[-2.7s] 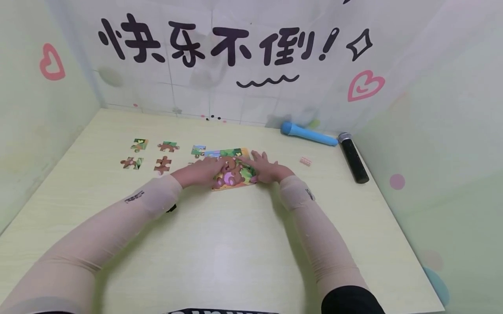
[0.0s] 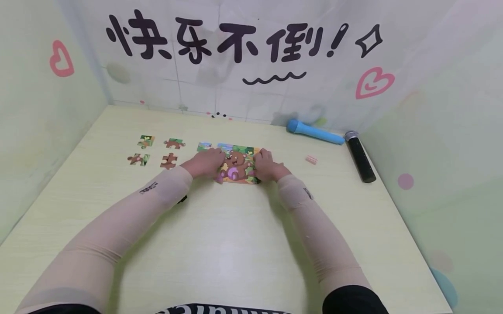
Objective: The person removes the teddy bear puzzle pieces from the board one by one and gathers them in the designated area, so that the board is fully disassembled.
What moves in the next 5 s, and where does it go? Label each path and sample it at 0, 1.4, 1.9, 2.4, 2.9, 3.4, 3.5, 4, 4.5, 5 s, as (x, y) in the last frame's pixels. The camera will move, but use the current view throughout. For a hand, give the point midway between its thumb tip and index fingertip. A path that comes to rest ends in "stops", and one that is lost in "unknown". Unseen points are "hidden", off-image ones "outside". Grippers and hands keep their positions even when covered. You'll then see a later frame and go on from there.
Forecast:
yellow corner puzzle piece with bear foot: (224, 175) (222, 174) (218, 171) (202, 171) (196, 181) (196, 185) stops
left hand: (223, 174) (222, 172) (216, 169) (200, 171) (194, 182) (193, 185) (192, 185) (201, 177) (216, 172) (229, 173)

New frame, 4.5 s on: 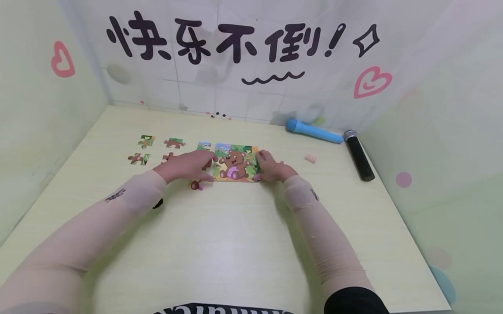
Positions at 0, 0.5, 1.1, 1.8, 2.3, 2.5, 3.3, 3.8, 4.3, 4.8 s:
left hand: (215, 171) (228, 172) (233, 177) (237, 173) (236, 173) (237, 174) (233, 178) (233, 179) (235, 178) (237, 176)

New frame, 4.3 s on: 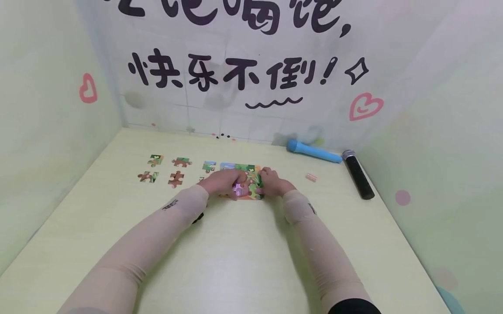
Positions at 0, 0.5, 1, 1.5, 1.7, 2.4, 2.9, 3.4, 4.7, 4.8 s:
puzzle piece with pink bear belly: (241, 189) (241, 188) (241, 187) (233, 183) (227, 181) (204, 181) (182, 186) (173, 197) stops
left hand: (239, 193) (240, 191) (238, 189) (231, 184) (224, 181) (199, 181) (178, 189) (168, 200) (187, 186) (193, 184)

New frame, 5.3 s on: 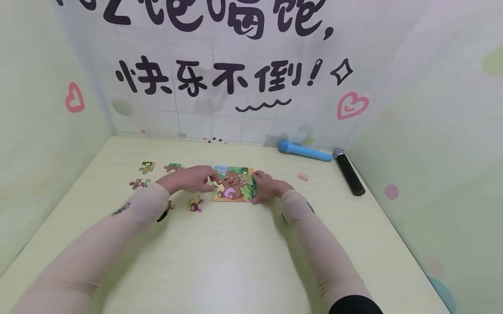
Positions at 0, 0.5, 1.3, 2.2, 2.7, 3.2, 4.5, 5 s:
green leafy corner puzzle piece: (247, 193) (247, 193) (247, 193) (247, 191) (244, 189) (232, 184) (194, 181) (176, 183)
left hand: (216, 188) (232, 191) (244, 196) (239, 194) (234, 190) (225, 189) (188, 182) (168, 187)

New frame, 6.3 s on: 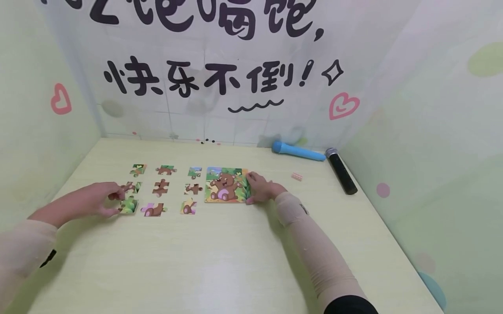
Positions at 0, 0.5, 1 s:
left hand: (119, 209) (115, 211) (124, 197)

